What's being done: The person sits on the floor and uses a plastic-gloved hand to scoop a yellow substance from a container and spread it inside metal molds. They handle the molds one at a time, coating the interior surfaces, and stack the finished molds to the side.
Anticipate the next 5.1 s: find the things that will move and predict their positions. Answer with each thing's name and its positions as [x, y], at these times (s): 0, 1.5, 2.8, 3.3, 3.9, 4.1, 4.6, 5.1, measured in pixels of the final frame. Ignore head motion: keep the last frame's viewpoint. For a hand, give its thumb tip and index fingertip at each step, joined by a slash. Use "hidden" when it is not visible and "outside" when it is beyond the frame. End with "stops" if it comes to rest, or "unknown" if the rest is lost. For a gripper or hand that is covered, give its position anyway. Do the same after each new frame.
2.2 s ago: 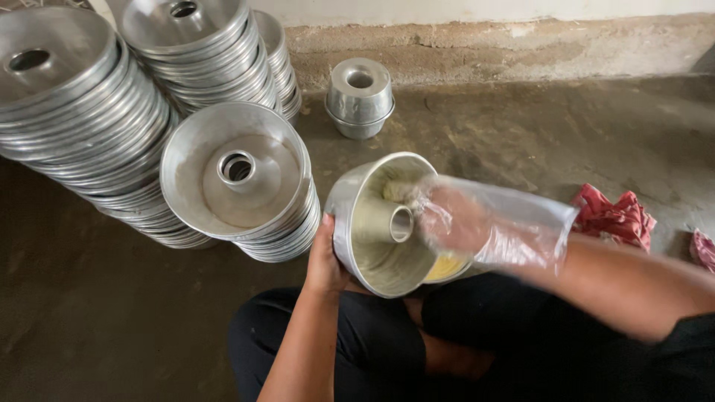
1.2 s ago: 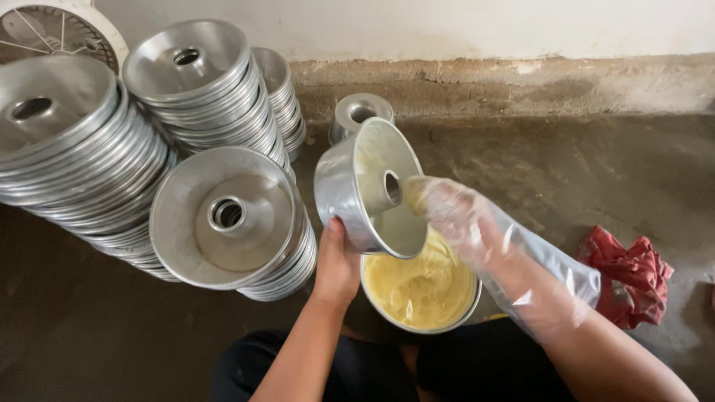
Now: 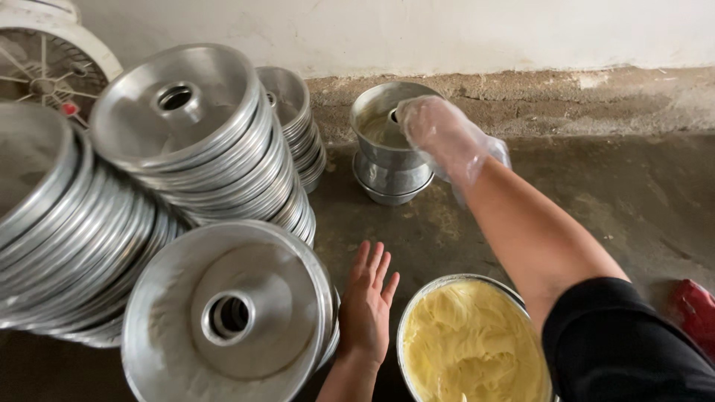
aluminum tube cake mold: [228, 316] [255, 268] [410, 275] [423, 275] [423, 271] [416, 296] [406, 301] [410, 296]
left hand: [368, 266]/[366, 242] [177, 337]/[162, 347] [320, 285]/[358, 259] [351, 301]/[373, 270] [378, 322]/[373, 279] [347, 298]/[374, 277] [362, 325]/[374, 297] [335, 297]/[364, 277]
right hand: [412, 126]/[411, 110] [385, 196]/[353, 181] [515, 276]/[502, 265] [407, 347]/[396, 327] [412, 316]/[404, 292] [414, 366]/[402, 343] [432, 311]/[412, 304] [411, 367]/[399, 345]

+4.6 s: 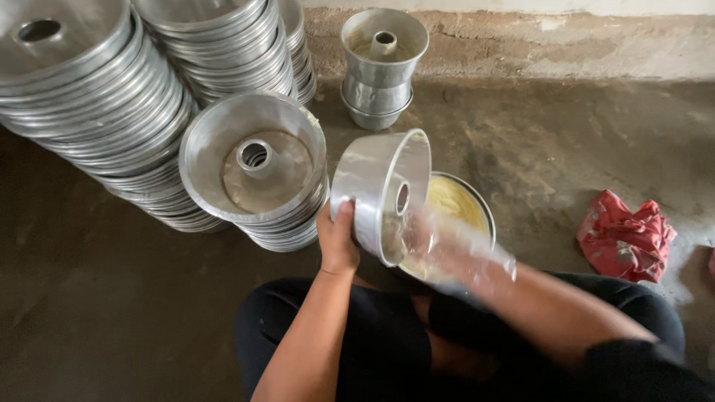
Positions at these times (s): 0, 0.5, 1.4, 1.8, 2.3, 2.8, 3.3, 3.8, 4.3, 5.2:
aluminum tube cake mold: [382, 197] [386, 196] [400, 196] [398, 188] [406, 195] [394, 199] [388, 176] [414, 220] [411, 211] [405, 194]
left hand: [347, 204]/[356, 192] [325, 189]/[348, 178] [348, 186]/[375, 183] [340, 188]/[364, 176] [336, 177]/[372, 171] [341, 189]/[370, 186] [368, 203]/[371, 196] [333, 182]/[373, 180] [336, 186]/[375, 183] [342, 193]/[370, 182]
right hand: [404, 209]/[388, 207] [384, 246]/[375, 234] [383, 219]/[376, 210] [390, 179]/[388, 167] [435, 171]/[426, 159] [416, 230]/[408, 202] [466, 159]/[437, 166] [412, 222]/[395, 203] [399, 239]/[381, 220] [384, 243]/[374, 225]

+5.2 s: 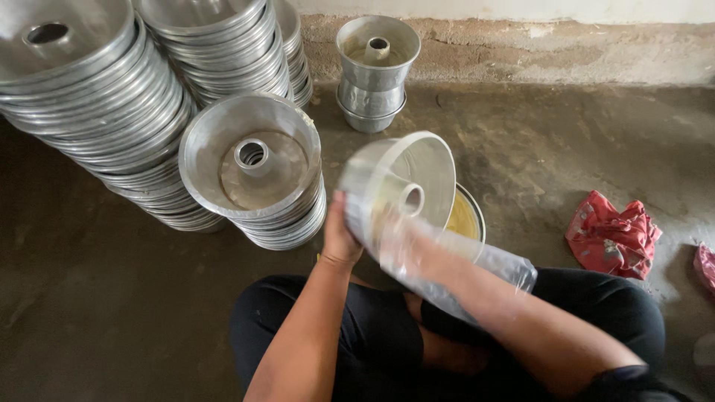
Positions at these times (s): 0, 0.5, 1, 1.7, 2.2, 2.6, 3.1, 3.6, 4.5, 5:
aluminum tube cake mold: [399, 195] [393, 76] [375, 4] [377, 28] [381, 36] stops
aluminum tube cake mold: [250, 155] [250, 155] [250, 155] [250, 155] [250, 155] [252, 152] [303, 129] [400, 200] [374, 176] [362, 177]
left hand: [338, 194]/[365, 184] [414, 95]/[385, 84] [420, 36]/[390, 2] [427, 40]/outside [230, 108]/[209, 90] [205, 177]/[178, 175] [284, 185]/[275, 182] [366, 175]/[385, 183] [375, 211]/[366, 189] [287, 186]/[321, 165]
right hand: [377, 241]/[368, 224] [467, 108]/[458, 97] [454, 34]/[448, 26] [454, 59]/[449, 56] [382, 94]/[371, 89] [339, 109]/[326, 99] [400, 122]/[381, 114] [402, 213]/[396, 192] [430, 172]/[426, 157] [431, 227]/[434, 219]

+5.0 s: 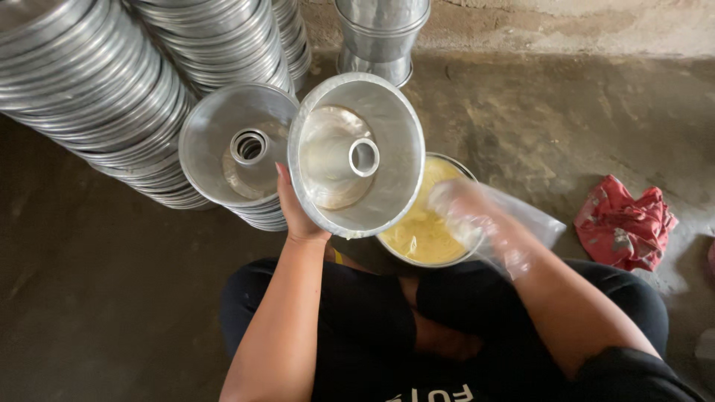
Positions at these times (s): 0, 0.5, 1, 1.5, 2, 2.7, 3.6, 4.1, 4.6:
aluminum tube cake mold: [356, 155] [369, 156] [380, 167] [376, 173] [370, 170] [390, 178] [383, 181] [372, 174] [393, 183]
left hand: [277, 163]/[314, 140] [291, 160]/[326, 139] [298, 164]/[339, 150] [300, 174]/[330, 154] [309, 180]/[333, 169] [335, 185]/[360, 176] [321, 161]/[353, 155] [290, 169]/[328, 151] [316, 169]/[355, 158]
right hand: [432, 206]/[435, 199] [467, 220]/[427, 189] [374, 229]/[367, 218] [403, 205]/[386, 201] [385, 225]/[370, 213] [391, 210]/[387, 190] [409, 177]/[395, 160] [359, 241]/[347, 222] [378, 179]/[371, 166]

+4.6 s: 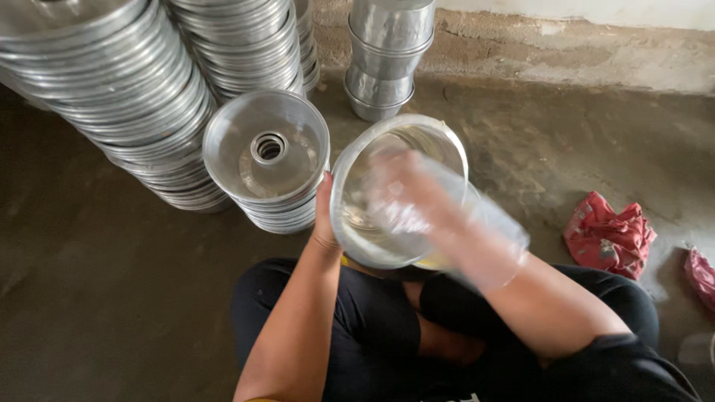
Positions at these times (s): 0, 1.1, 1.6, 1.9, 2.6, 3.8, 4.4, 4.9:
aluminum tube cake mold: [399, 191] [394, 191] [388, 193] [388, 193] [381, 186] [403, 225] [392, 183] [395, 180]
left hand: [326, 175]/[361, 167] [331, 176]/[362, 168] [320, 177]/[356, 169] [317, 179]/[351, 169] [300, 179]/[339, 165] [346, 174]/[384, 188] [325, 172]/[359, 162] [361, 198]/[374, 183]
right hand: [384, 186]/[378, 174] [390, 211]/[382, 201] [405, 177]/[399, 166] [371, 252]/[361, 252] [360, 243]/[351, 224] [413, 187]/[412, 184] [427, 210]/[417, 200] [449, 170]/[429, 163]

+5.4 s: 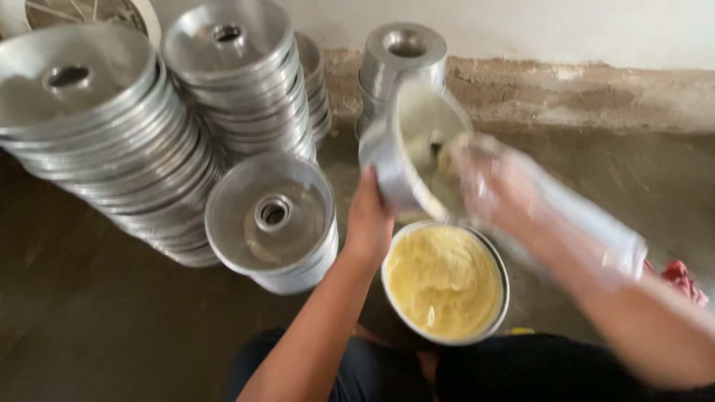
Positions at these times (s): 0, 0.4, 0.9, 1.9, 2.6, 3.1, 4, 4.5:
aluminum tube cake mold: [416, 151] outside [413, 8] [418, 31] stops
aluminum tube cake mold: [271, 212] [271, 212] [271, 212] [271, 212] [272, 191] [406, 209] [410, 258] [385, 223]
left hand: [367, 173]/[380, 158] [393, 29]/[385, 5] [383, 32]/[380, 20] [212, 207]/[202, 190] [219, 206]/[209, 210] [348, 228]/[341, 226] [401, 290]/[397, 263] [318, 244]/[339, 220]
right hand: [469, 186]/[456, 172] [445, 12]/outside [434, 23]/[429, 23] [394, 131]/[380, 117] [413, 226]/[402, 207] [472, 199]/[466, 185] [427, 220]/[418, 217] [459, 278]/[447, 268]

